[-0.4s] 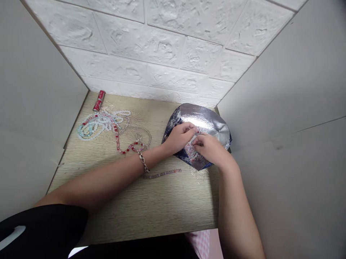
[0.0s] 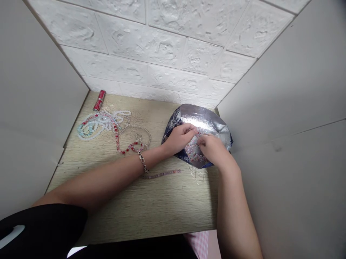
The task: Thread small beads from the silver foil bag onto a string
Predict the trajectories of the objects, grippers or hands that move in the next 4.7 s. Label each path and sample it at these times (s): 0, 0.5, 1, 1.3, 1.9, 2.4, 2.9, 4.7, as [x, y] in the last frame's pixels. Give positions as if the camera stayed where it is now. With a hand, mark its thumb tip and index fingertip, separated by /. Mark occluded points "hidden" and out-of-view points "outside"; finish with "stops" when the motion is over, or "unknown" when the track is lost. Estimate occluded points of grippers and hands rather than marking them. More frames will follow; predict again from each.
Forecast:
thin clear beading string: [196, 132] [197, 132] [192, 127] [194, 127] [198, 131] [198, 130] [199, 130] [185, 123]
small bead: hidden hidden hidden [208, 131] [201, 131] [201, 130] [200, 130] hidden
left hand: [196, 131]/[196, 135] [197, 133]/[196, 138] [193, 126]/[191, 131] [194, 127]/[193, 132] [200, 132]/[199, 137] [200, 131]/[202, 135] [199, 132]/[201, 136] [185, 121]/[183, 129]
right hand: [205, 145]/[198, 146] [202, 154]/[199, 157] [204, 140]/[202, 143] [208, 130]/[209, 139] [203, 131]/[202, 129] [202, 132]/[202, 129] [201, 132]/[200, 130] [197, 137]/[186, 130]

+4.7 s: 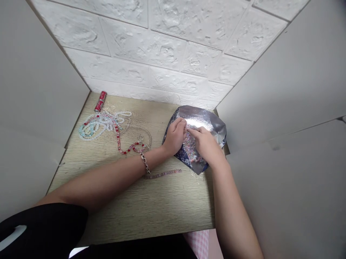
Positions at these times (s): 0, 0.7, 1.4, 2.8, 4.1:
thin clear beading string: [186, 124] [185, 120] [186, 121] [190, 124] [198, 127]
left hand: [186, 121]/[183, 129] [184, 116]/[184, 127] [186, 118]/[186, 127] [190, 123]/[190, 130] [198, 129]/[201, 131]
right hand: [197, 137]/[186, 131] [185, 146]/[176, 136] [215, 135]/[208, 131] [206, 126]/[203, 131] [201, 128]/[201, 126]

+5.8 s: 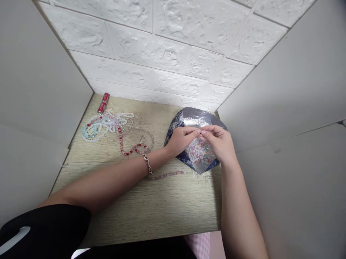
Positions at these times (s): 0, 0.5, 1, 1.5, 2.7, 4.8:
thin clear beading string: [200, 131] [199, 130] [203, 130] [207, 129] [190, 123] [189, 123]
left hand: [201, 132]/[203, 136] [200, 131]/[199, 138] [203, 133]/[203, 132] [195, 132]/[194, 137] [189, 122]/[189, 125] [190, 123]/[189, 126]
right hand: [201, 132]/[201, 130] [204, 131]/[201, 133] [205, 129]/[202, 135] [220, 125]/[219, 124] [186, 141]/[184, 130] [204, 134]/[201, 134]

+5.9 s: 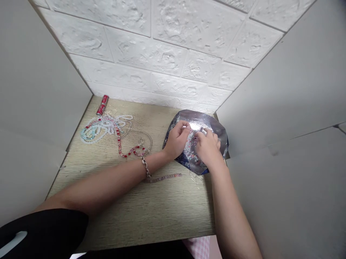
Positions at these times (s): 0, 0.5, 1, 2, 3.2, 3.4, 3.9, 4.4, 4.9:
thin clear beading string: [190, 127] [191, 127] [191, 127] [191, 128] [192, 129] [194, 130] [198, 132] stops
small bead: hidden hidden hidden hidden hidden [207, 129] [199, 131] stops
left hand: [191, 127]/[190, 131] [191, 127]/[190, 132] [191, 128]/[190, 132] [192, 129]/[191, 133] [192, 129]/[191, 133] [195, 130]/[194, 135] [198, 135]/[202, 135] [198, 134]/[200, 136] [197, 135]/[197, 140]
right hand: [200, 141]/[193, 136] [200, 142]/[193, 130] [199, 140]/[194, 132] [197, 138]/[196, 138] [203, 134]/[199, 135] [210, 128]/[205, 133] [201, 132]/[199, 131] stops

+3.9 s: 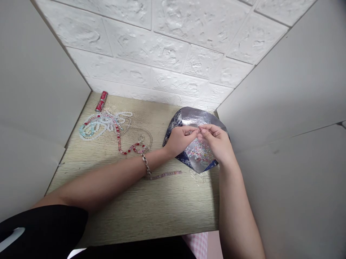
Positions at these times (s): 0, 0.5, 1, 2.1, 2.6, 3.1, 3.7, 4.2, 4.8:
left hand: [198, 133]/[202, 133] [198, 132]/[200, 134] [197, 132]/[197, 137] [196, 133]/[195, 138] stops

